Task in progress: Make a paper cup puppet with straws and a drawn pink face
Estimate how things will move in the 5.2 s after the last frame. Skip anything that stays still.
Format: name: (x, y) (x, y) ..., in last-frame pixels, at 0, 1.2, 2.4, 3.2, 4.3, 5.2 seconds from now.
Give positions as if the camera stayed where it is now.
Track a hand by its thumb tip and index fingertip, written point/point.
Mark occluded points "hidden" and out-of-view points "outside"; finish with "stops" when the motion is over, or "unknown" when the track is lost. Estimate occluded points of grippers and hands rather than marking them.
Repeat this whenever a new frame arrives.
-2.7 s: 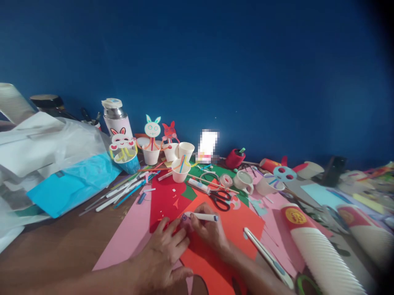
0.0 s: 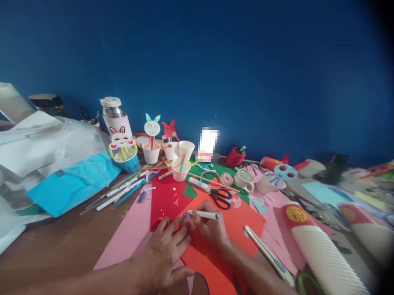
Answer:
white marker with blue end: (205, 215) (205, 215) (215, 199) (208, 204) (200, 209) (199, 209)
pink paper circle with drawn face: (188, 220) (188, 220) (188, 220) (188, 220) (186, 234) (185, 233)
left hand: (193, 276)/(192, 238) (191, 275)/(192, 238) (191, 273)/(191, 235) (188, 268)/(191, 235) (171, 211)/(163, 224) (171, 210)/(162, 223)
right hand: (194, 211)/(198, 217) (196, 213)/(199, 219) (209, 197)/(206, 195) (202, 207)/(199, 200) (198, 213)/(193, 203) (197, 214)/(191, 204)

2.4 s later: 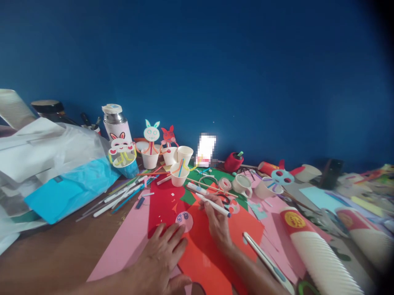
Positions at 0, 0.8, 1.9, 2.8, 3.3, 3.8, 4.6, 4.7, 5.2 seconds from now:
white marker with blue end: (213, 205) (206, 210) (199, 215) (198, 215) (200, 213) (205, 212) (204, 215) (202, 216) (202, 218)
pink paper circle with drawn face: (184, 222) (184, 222) (185, 238) (184, 237) (187, 236) (183, 226) (181, 228) stops
left hand: (190, 283)/(189, 242) (186, 277)/(189, 242) (169, 217)/(162, 231) (169, 216)/(161, 229) (170, 216)/(160, 230) (177, 220)/(171, 224) (178, 219)/(169, 226) stops
right hand: (207, 202)/(205, 200) (200, 213)/(198, 206) (197, 219)/(191, 209) (195, 220)/(190, 210) (198, 217)/(193, 208) (195, 213)/(197, 206) (194, 214)/(194, 210) (192, 216)/(193, 211) (194, 214)/(191, 212)

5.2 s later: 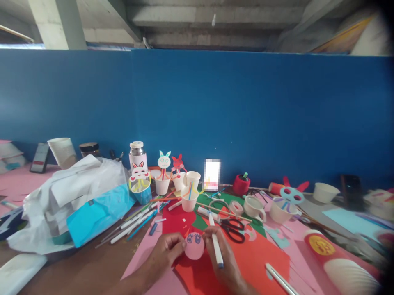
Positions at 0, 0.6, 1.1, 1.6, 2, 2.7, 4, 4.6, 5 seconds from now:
white marker with blue end: (215, 242) (215, 242) (217, 239) (221, 234) (222, 235) (215, 236) (212, 247) (213, 250) (213, 250)
pink paper circle with drawn face: (194, 245) (195, 244) (197, 242) (202, 234) (202, 236) (195, 239) (192, 249) stops
left hand: (190, 241)/(182, 252) (184, 238)/(183, 249) outside/(159, 290) (163, 285)/(177, 237) outside/(184, 235) (186, 241)/(187, 241) (189, 244)/(180, 259) (189, 245)/(180, 260) (191, 249)/(181, 261)
right hand: (207, 237)/(204, 235) (206, 240)/(205, 236) (207, 237)/(208, 233) (211, 233)/(212, 228) (212, 234)/(212, 228) (205, 235)/(206, 229) (205, 246)/(200, 240) (204, 248)/(202, 244) (202, 249)/(201, 243)

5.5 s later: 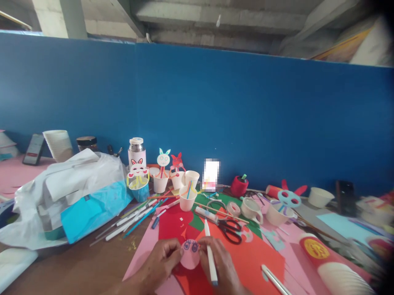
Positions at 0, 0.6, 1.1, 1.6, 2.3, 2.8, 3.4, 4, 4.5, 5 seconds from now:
white marker with blue end: (210, 253) (211, 252) (211, 250) (211, 252) (211, 247) (210, 244) (208, 246) (210, 251) (215, 250) (217, 241)
pink paper circle with drawn face: (190, 254) (191, 251) (190, 250) (190, 252) (192, 246) (193, 246) (195, 250) stops
left hand: (188, 245)/(176, 259) (187, 244)/(176, 259) (187, 244)/(175, 258) (188, 246)/(176, 259) (181, 237)/(177, 254) (190, 287)/(194, 283) outside/(197, 287) outside/(192, 282) outside (194, 291)/(195, 273)
right hand: (203, 250)/(199, 245) (204, 248)/(199, 244) (203, 249)/(200, 244) (203, 251)/(200, 245) (204, 244)/(200, 239) (206, 245)/(200, 238) (211, 258)/(199, 245) (207, 247)/(199, 245) (203, 250)/(199, 242) unknown

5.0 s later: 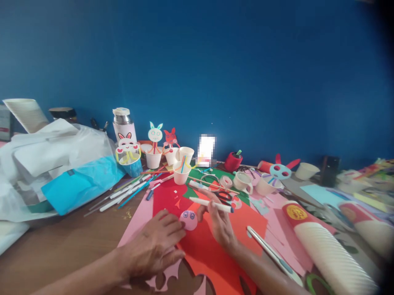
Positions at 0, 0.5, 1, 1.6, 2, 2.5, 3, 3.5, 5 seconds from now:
left hand: (185, 250)/(187, 236) (190, 271)/(193, 237) (191, 277)/(192, 237) (188, 275)/(191, 236) (188, 274)/(193, 235) (187, 269)/(191, 235) (188, 267)/(192, 233) (190, 269)/(191, 234) (189, 262)/(190, 233)

